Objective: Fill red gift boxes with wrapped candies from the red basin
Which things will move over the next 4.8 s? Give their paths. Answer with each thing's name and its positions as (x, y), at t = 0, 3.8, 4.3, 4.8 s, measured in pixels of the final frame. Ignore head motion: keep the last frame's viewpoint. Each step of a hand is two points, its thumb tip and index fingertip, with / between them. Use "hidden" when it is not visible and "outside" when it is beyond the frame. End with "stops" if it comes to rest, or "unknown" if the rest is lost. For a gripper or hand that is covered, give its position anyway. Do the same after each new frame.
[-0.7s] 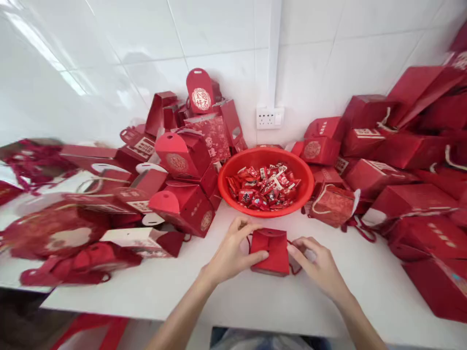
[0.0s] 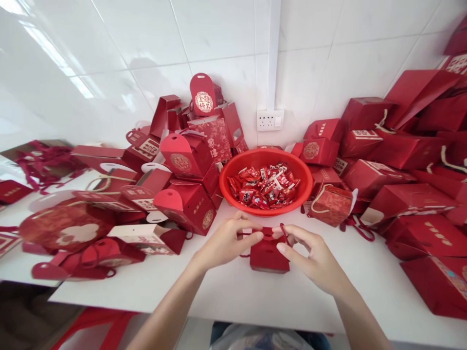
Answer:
right hand: (278, 242)/(273, 234) (315, 279)/(311, 271) unknown

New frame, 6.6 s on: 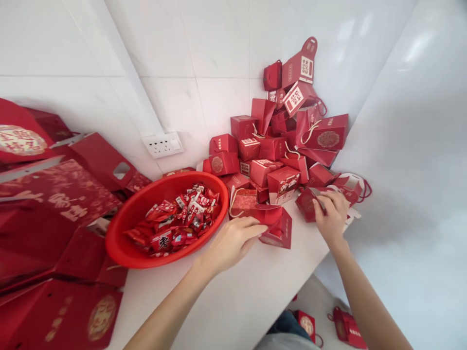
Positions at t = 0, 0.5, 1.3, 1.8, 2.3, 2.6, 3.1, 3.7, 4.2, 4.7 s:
red gift box with white interior: (273, 225) (259, 244) (248, 281) (248, 273) (249, 274) (245, 275) (233, 290) (207, 288) stops
left hand: (259, 233)/(269, 233) (252, 261)/(264, 263) (249, 281)/(254, 277) (248, 306)/(257, 247) (253, 313)/(261, 242) (233, 279)/(241, 257) (233, 338)/(213, 258) (165, 296)/(168, 279) (195, 238)/(203, 218) (191, 224)/(193, 216)
right hand: (313, 199)/(311, 200) (273, 241)/(264, 232) (269, 244)/(255, 240) (250, 275)/(244, 263) (259, 267)/(264, 268) (273, 270)/(251, 256) (243, 296)/(237, 243) (221, 253)/(217, 225) (190, 198)/(191, 198) (195, 199)/(194, 198)

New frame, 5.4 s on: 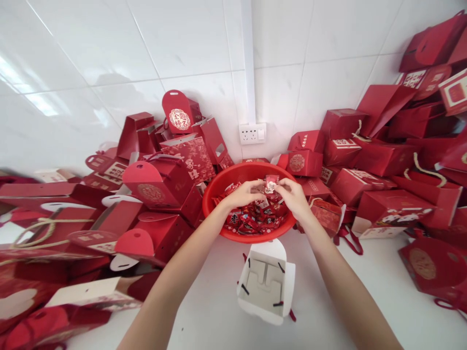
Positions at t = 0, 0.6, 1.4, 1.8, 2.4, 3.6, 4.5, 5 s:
handful of red wrapped candies: (271, 185) (287, 185) (285, 185) (284, 185) (280, 184) (280, 189) stops
left hand: (266, 198)/(273, 191) (257, 216)/(264, 199) (260, 202)/(269, 196) (257, 188)/(259, 174) (267, 190)/(268, 182) (263, 190)/(263, 185) (243, 210)/(257, 204) (250, 191)/(252, 187)
right hand: (271, 185)/(276, 189) (284, 184)/(288, 181) (280, 183)/(281, 181) (279, 183)/(279, 181) (272, 188)/(277, 180) (278, 178)/(277, 178) (274, 187)/(274, 179) (274, 190)/(275, 178)

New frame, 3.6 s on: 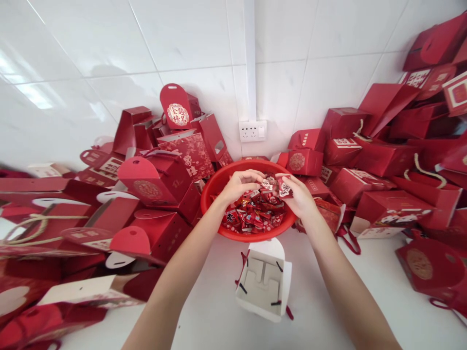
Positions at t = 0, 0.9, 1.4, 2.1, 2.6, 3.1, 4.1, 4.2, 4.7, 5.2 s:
left hand: (262, 188)/(262, 184) (242, 208)/(256, 203) (249, 189)/(251, 185) (254, 201)/(254, 200) (254, 212)/(259, 200) (259, 193)/(257, 188) (265, 190)/(261, 189) (263, 186)/(259, 190) (253, 190)/(259, 184) (261, 207)/(255, 186)
right hand: (278, 177)/(277, 177) (274, 186)/(274, 177) (274, 189)/(275, 177) (275, 189)/(275, 177) (274, 188)/(274, 177) (273, 187)/(275, 176) (271, 188)/(273, 177) (271, 187)/(273, 177) (271, 189)/(272, 179) (276, 193)/(274, 177)

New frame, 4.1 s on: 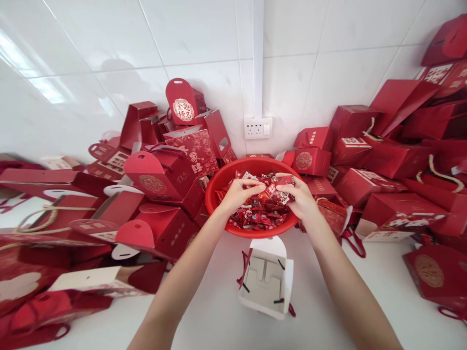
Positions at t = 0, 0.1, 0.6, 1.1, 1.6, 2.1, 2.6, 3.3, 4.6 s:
handful of red wrapped candies: (282, 189) (282, 189) (281, 190) (287, 193) (286, 201) (286, 203) (284, 206) (286, 211) (297, 211)
orange-red wrapped candy: (261, 194) (261, 194) (258, 190) (258, 195) (260, 198) (260, 203) (257, 194) (261, 202) (260, 245)
left hand: (269, 188)/(265, 187) (267, 184)/(263, 188) (257, 187)/(263, 182) (265, 205)/(259, 184) (268, 206)/(262, 191) (263, 198)/(263, 194) (254, 192)/(254, 190) (258, 194)/(259, 208) (264, 226)/(265, 226)
right hand: (275, 186)/(277, 175) (276, 186)/(278, 175) (275, 187)/(277, 177) (281, 191)/(279, 175) (272, 200)/(270, 188) (273, 201)/(272, 190) (267, 204)/(264, 194) (268, 205)/(270, 201) (278, 204)/(276, 200)

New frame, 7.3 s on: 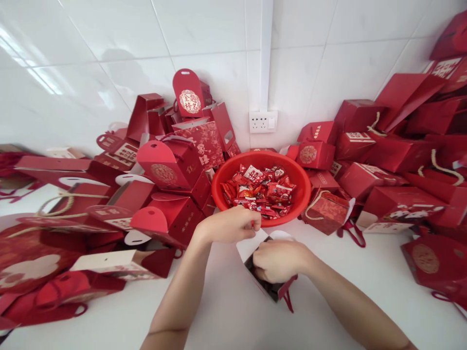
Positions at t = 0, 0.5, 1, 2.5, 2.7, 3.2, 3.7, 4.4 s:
red candy with white dots: hidden hidden hidden (272, 180) (271, 181) (273, 181) (280, 186) (284, 184)
dark red wrapped candy: hidden hidden hidden hidden hidden hidden (261, 202) (267, 186)
left hand: (251, 233)/(253, 235) (262, 217)/(260, 218) (258, 218)/(268, 200) (275, 187)/(272, 183) (276, 187)/(277, 178) (273, 185)/(277, 174) (261, 210)/(266, 208) (273, 190)/(272, 190)
right hand: (261, 274)/(268, 280) (292, 206)/(280, 205) (302, 176)/(297, 181) (276, 178)/(274, 183) (275, 176)/(275, 182) (280, 184)/(277, 176) (283, 186)/(279, 182) (275, 181)/(274, 187)

